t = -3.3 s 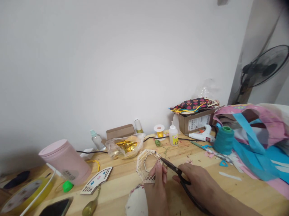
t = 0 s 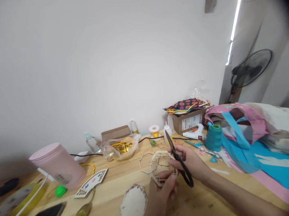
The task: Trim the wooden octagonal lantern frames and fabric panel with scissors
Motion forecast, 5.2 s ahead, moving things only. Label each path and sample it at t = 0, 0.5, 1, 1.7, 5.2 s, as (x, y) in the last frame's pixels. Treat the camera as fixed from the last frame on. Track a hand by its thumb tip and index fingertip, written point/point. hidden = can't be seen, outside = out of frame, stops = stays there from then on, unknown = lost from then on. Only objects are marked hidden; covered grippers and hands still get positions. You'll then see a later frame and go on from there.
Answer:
large black scissors: (177, 157) (177, 161) (189, 148) (183, 171) (186, 162)
wooden octagonal lattice frames: (163, 168) (160, 169) (152, 168) (148, 168) (164, 176)
left hand: (175, 172)/(179, 175) (173, 177)/(178, 180) (165, 169)/(169, 177) (159, 164)/(164, 174) unknown
right hand: (166, 165)/(168, 154) (167, 161)/(168, 155) (183, 145)/(180, 142) (181, 173)/(181, 170) (175, 168)/(175, 159)

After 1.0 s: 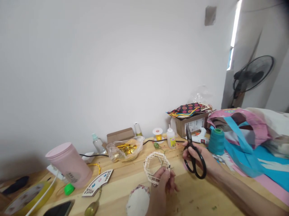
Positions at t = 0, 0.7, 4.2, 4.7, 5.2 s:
large black scissors: (192, 150) (186, 173) (189, 163) (182, 167) (184, 166)
wooden octagonal lattice frames: (157, 169) (153, 168) (169, 176) (174, 186) (164, 176)
left hand: (169, 170)/(174, 177) (164, 165)/(169, 175) unknown
right hand: (186, 147)/(184, 145) (184, 175)/(184, 172) (180, 169)/(179, 160) (181, 171)/(179, 172) (180, 166)/(177, 163)

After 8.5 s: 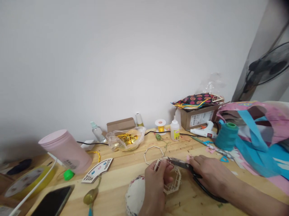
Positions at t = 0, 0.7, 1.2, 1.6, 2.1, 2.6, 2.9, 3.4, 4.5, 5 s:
large black scissors: (192, 170) (194, 169) (193, 171) (192, 174) (195, 168) (191, 170) (191, 170) (199, 162) (191, 172) (190, 171)
right hand: (197, 171)/(189, 165) (192, 175)/(192, 168) (192, 172)/(191, 170) (197, 171)/(192, 171) (192, 174)/(190, 168) (189, 173)/(187, 166) (191, 171)/(188, 166) (191, 159)/(196, 167) (189, 171)/(187, 169) (195, 170)/(190, 170)

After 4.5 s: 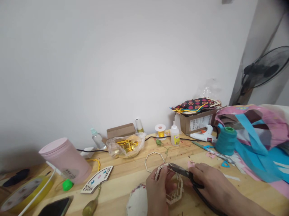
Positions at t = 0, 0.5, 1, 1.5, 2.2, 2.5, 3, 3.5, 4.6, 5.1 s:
large black scissors: (192, 178) (192, 178) (192, 171) (187, 170) (191, 165) (194, 164) (192, 173) (191, 171) (192, 170) (192, 174)
wooden octagonal lattice frames: (169, 184) (171, 185) (171, 185) (175, 188) (174, 188) (173, 187) (173, 187) (172, 186) (169, 191) (167, 189)
left hand: (167, 165)/(167, 165) (173, 166)/(173, 167) (169, 166)/(168, 165) (177, 169)/(176, 168) (173, 168)/(173, 168) (171, 167)/(170, 166) (175, 171)/(174, 168) (175, 171)/(172, 167) (174, 176)/(173, 175) (169, 172)/(168, 172)
right hand: (191, 178)/(189, 176) (197, 176)/(192, 176) (191, 171)/(190, 173) (181, 171)/(177, 167) (179, 167)/(178, 157) (190, 167)/(182, 160) (198, 177)/(186, 169) (199, 175)/(187, 168) (197, 170)/(188, 168) (197, 174)/(189, 174)

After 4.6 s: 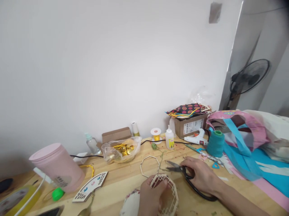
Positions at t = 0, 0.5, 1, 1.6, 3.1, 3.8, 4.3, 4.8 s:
large black scissors: (186, 173) (186, 177) (184, 176) (184, 177) (182, 177) (181, 176) (182, 175) (181, 178)
wooden octagonal lattice frames: (164, 194) (162, 193) (160, 188) (158, 189) (160, 190) (161, 188) (161, 188) (159, 187)
left hand: (169, 179)/(168, 178) (165, 176)/(164, 176) (163, 173)/(161, 172) (166, 176)/(162, 178) (164, 174)/(162, 174) (163, 174)/(162, 174) (163, 172)/(162, 173) (161, 171)/(159, 171)
right hand: (191, 172)/(183, 171) (191, 177)/(183, 177) (190, 179)/(184, 178) (190, 176)/(184, 177) (189, 178)/(182, 180) (188, 178)/(183, 180) (187, 177)/(179, 176) (188, 181)/(183, 182)

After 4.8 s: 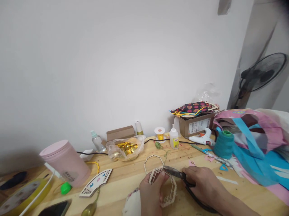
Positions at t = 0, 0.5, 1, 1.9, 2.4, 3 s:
large black scissors: (186, 179) (186, 180) (189, 174) (185, 174) (187, 172) (210, 155)
wooden octagonal lattice frames: (163, 187) (163, 188) (163, 186) (173, 197) stops
left hand: (164, 171)/(163, 171) (165, 171)/(163, 172) (164, 169)/(163, 169) (168, 170)/(170, 179) (163, 166)/(159, 160) (135, 159)/(132, 155)
right hand: (193, 182)/(187, 183) (194, 183)/(189, 185) (186, 174)/(187, 177) (193, 178)/(182, 171) (189, 173)/(183, 164) (200, 150)/(199, 142)

